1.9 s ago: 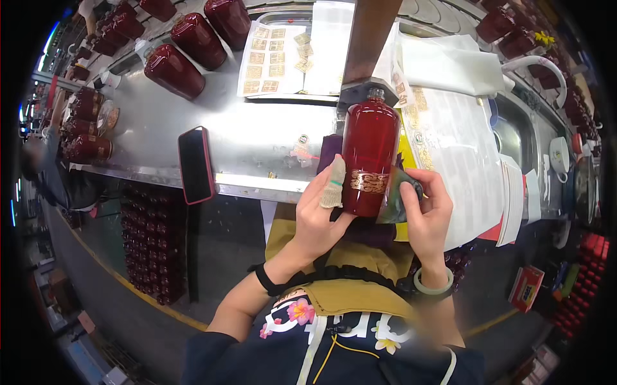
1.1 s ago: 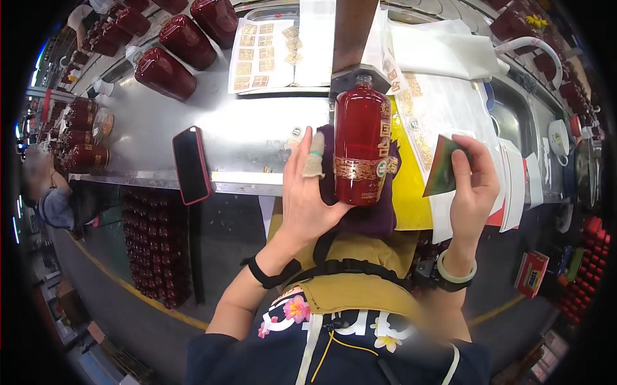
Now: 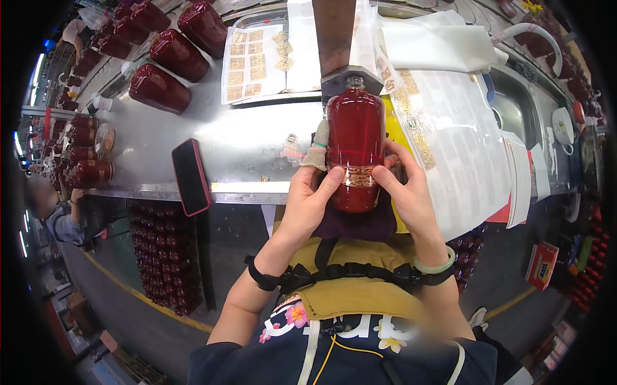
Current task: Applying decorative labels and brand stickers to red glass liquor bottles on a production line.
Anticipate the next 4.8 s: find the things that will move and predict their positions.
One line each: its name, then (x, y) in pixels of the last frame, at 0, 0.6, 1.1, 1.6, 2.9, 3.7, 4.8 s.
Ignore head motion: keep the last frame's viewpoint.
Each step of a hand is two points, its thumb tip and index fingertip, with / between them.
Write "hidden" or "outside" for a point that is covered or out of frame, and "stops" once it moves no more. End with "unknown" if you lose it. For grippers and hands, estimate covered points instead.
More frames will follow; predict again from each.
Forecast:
dark green scraper card: (394, 166) (395, 173) (388, 184) (414, 181) (394, 170) (416, 166) (356, 223)
left hand: (338, 167)/(340, 149) (340, 171)/(325, 132) (341, 170)/(324, 129) (355, 203)/(339, 154) (355, 197)/(327, 137) (347, 201)/(369, 193) (356, 200)/(333, 145)
right hand: (369, 170)/(378, 142) (369, 175)/(378, 144) (391, 177)/(393, 163) (425, 171)/(426, 159) (391, 206)/(381, 196) (417, 173)/(422, 162) (380, 219)/(367, 209)

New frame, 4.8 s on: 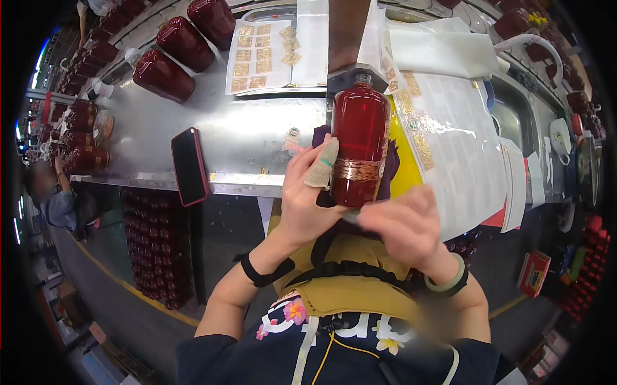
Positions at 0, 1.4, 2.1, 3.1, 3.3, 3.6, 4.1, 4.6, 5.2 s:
dark green scraper card: (353, 218) (406, 150) (393, 155) (351, 168) (346, 174) (348, 173) (350, 171) (415, 126) (392, 114)
left hand: (352, 196)/(332, 139) (353, 191)/(339, 149) (362, 194)/(341, 147) (369, 192)/(318, 137) (367, 192)/(317, 143) (364, 196)/(333, 146) (355, 195)/(327, 148) (356, 192)/(383, 172) (350, 189)/(327, 142)
right hand: (377, 215)/(365, 204) (398, 159)/(400, 151) (397, 161)/(399, 148) (353, 177)/(351, 163) (361, 191)/(348, 179) (373, 166)/(364, 155) (357, 181)/(357, 164) (410, 135)/(417, 119) (354, 214)/(346, 207)

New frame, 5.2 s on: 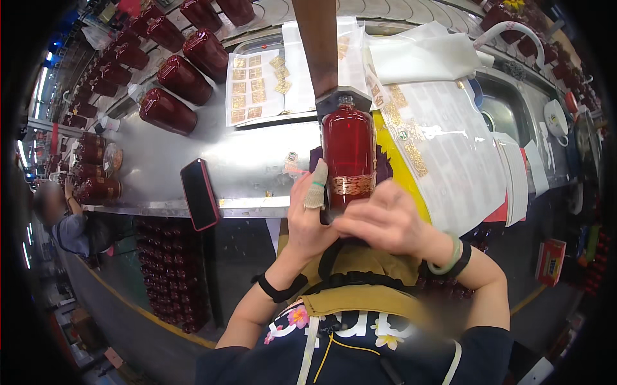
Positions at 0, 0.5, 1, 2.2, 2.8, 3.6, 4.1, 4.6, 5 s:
dark green scraper card: (378, 128) (360, 121) (354, 137) (354, 167) (353, 193) (408, 189) (402, 182) (410, 160) (416, 142)
left hand: (350, 204)/(322, 162) (346, 211)/(318, 158) (357, 205)/(317, 150) (355, 206)/(319, 156) (353, 207)/(317, 156) (233, 183)/(193, 169) (212, 188)/(178, 182) (356, 206)/(326, 150) (351, 208)/(350, 171)
right hand: (353, 228)/(344, 222) (369, 125)/(371, 114) (367, 155)/(363, 147) (364, 173)/(363, 158) (371, 200)/(364, 194) (400, 194)/(408, 182) (394, 187)/(400, 172) (357, 221)/(342, 209) (409, 144)/(417, 130)

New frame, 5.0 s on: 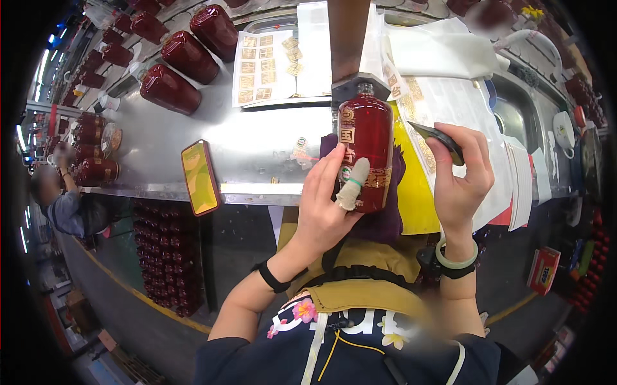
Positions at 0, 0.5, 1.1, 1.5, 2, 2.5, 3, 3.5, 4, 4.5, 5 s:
dark green scraper card: (437, 141) (446, 146) (392, 168) (377, 152) (377, 136) (374, 215) (407, 160) (384, 177) (380, 174) (356, 218) (419, 174)
left hand: (361, 200)/(365, 163) (364, 190)/(387, 173) (355, 204)/(343, 162) (361, 204)/(337, 159) (358, 203)/(325, 153) (362, 203)/(335, 157) (362, 202)/(333, 153) (374, 197)/(345, 149) (352, 202)/(331, 153) (360, 201)/(343, 154) (352, 202)/(350, 158)
right hand: (429, 141)/(440, 128) (441, 144)/(451, 134) (403, 183)/(403, 169) (383, 168)/(384, 147) (390, 155)/(386, 146) (386, 202)/(384, 194) (402, 173)/(396, 160) (395, 186)/(388, 181) (381, 190)/(380, 181) (379, 213)/(369, 206) (405, 183)/(417, 167)

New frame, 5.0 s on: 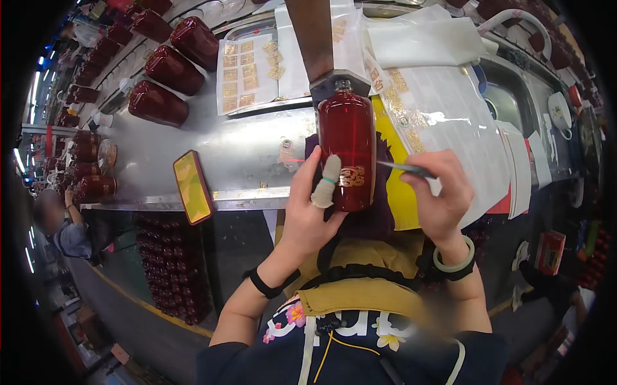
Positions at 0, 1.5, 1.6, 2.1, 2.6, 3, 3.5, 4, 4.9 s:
dark green scraper card: (407, 168) (343, 226) (355, 198) (424, 113) (417, 156) (394, 206) (401, 211) (384, 139) (397, 142)
square gold sticker: (275, 71) (275, 71) (275, 71) (275, 71) hidden hidden hidden (346, 148) (354, 145)
left hand: (343, 202)/(335, 158) (352, 196)/(322, 144) (350, 197)/(321, 147) (309, 161)/(276, 116) (282, 89)/(278, 80) (271, 106)/(280, 98) (348, 166)/(341, 119) (336, 134)/(321, 102) (314, 126)/(322, 106)
right hand: (394, 179)/(404, 162) (372, 224)/(358, 217) (374, 216)/(362, 207) (424, 115)/(428, 103) (422, 159)/(426, 148) (366, 205)/(370, 174) (363, 205)/(370, 184) (349, 142)/(372, 100) (364, 137)/(373, 104)

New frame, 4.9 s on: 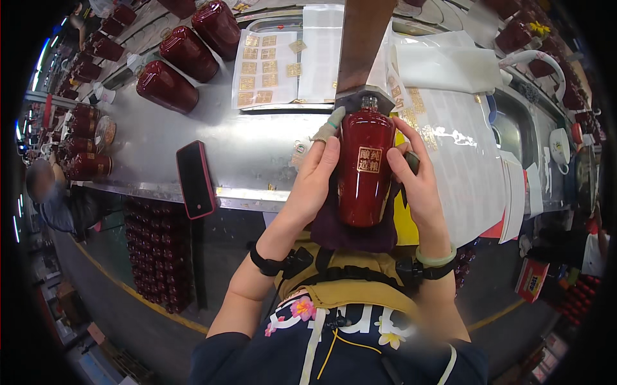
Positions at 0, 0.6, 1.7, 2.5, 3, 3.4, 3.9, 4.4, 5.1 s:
dark green scraper card: (411, 163) (408, 160) (409, 162) (409, 163) (409, 163) (412, 164) (408, 174) (384, 202) (382, 201)
left hand: (336, 137)/(342, 116) (358, 145)/(343, 110) (364, 148)/(345, 113) (365, 146)/(345, 112) (364, 147)/(343, 112) (353, 140)/(341, 110) (360, 154)/(337, 115) unknown
right hand: (381, 155)/(392, 122) (375, 154)/(390, 120) (377, 161)/(391, 122) (377, 162)/(392, 123) (377, 163)/(390, 123) (379, 161)/(392, 122) (411, 165)/(416, 138) (386, 190)/(387, 176) (387, 190)/(388, 174)

